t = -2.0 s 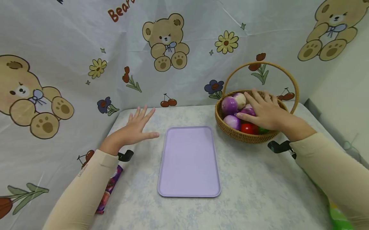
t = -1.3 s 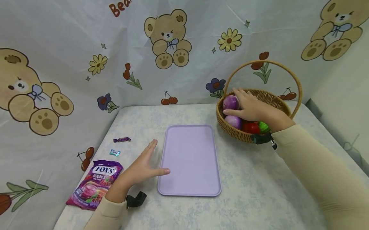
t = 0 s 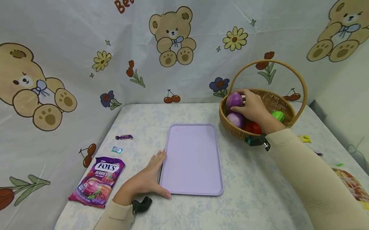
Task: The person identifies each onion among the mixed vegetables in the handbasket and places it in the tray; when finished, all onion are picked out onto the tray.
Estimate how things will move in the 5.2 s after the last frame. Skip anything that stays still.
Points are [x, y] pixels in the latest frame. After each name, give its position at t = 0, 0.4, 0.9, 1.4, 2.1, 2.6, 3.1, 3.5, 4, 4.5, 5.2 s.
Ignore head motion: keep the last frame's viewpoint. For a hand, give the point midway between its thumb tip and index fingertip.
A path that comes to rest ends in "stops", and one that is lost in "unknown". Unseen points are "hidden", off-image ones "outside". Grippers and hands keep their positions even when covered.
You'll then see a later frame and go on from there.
purple and white onion: [234, 101] [235, 96] [224, 105] [213, 133] [211, 167] [209, 177] [207, 178] stops
right hand: [237, 100] [236, 94] [225, 103] [215, 135] [212, 172] [212, 179] [212, 179] [218, 156] [237, 120] [250, 103] [254, 101]

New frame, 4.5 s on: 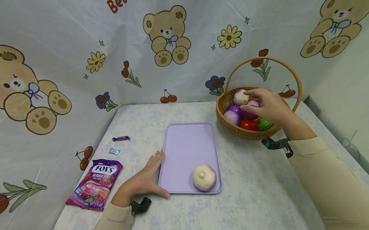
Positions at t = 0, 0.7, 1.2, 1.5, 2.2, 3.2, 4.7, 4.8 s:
dark magenta onion: [250, 111] [250, 111] [249, 112] [249, 111] [248, 111] [232, 101] [179, 167] [179, 169]
right hand: [245, 101] [250, 99] [249, 103] [247, 106] [247, 109] [231, 101] [177, 169] [177, 171]

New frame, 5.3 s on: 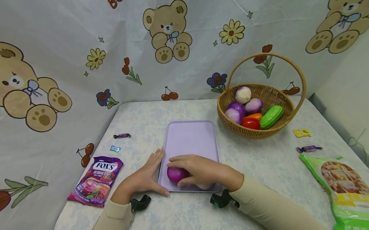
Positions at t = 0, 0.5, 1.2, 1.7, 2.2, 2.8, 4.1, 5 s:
pale lilac onion: [233, 116] [233, 116] [233, 116] [233, 116] [233, 116] [233, 116] [232, 118] [230, 105]
right hand: [175, 177] [176, 175] [185, 156] [202, 128] [226, 106] [233, 107] [232, 118] [233, 103]

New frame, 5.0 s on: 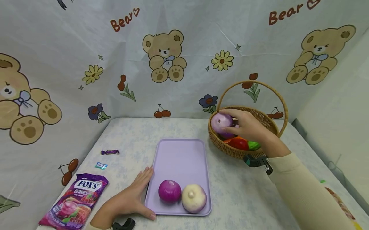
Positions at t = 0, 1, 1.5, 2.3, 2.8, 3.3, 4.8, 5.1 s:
pale lilac onion: [221, 123] [192, 152] [194, 167] [194, 171] stops
right hand: [224, 122] [194, 152] [195, 165] [197, 165] [199, 155] [209, 128] [231, 107] [230, 109]

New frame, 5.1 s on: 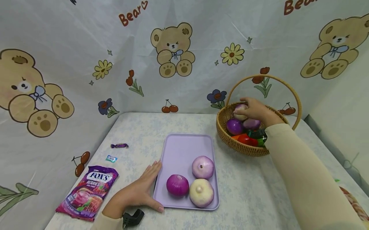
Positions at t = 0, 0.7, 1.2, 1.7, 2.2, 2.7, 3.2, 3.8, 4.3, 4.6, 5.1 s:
small white and purple onion: [240, 112] [241, 112] [243, 112] [243, 109] [234, 109] [215, 115] [197, 129] [185, 149] [182, 164] [180, 164] [177, 165]
right hand: [240, 106] [241, 109] [242, 108] [241, 104] [232, 106] [214, 113] [195, 128] [181, 150] [178, 164] stops

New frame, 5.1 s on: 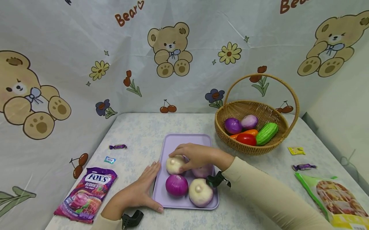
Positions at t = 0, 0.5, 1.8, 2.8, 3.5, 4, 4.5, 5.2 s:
violet onion: [232, 126] [232, 126] [232, 126] [232, 126] [233, 124] [234, 123] [233, 118] [226, 115]
right hand: [176, 164] [178, 155] [232, 103] [235, 114] [234, 122] [233, 120] [233, 115] [227, 112]

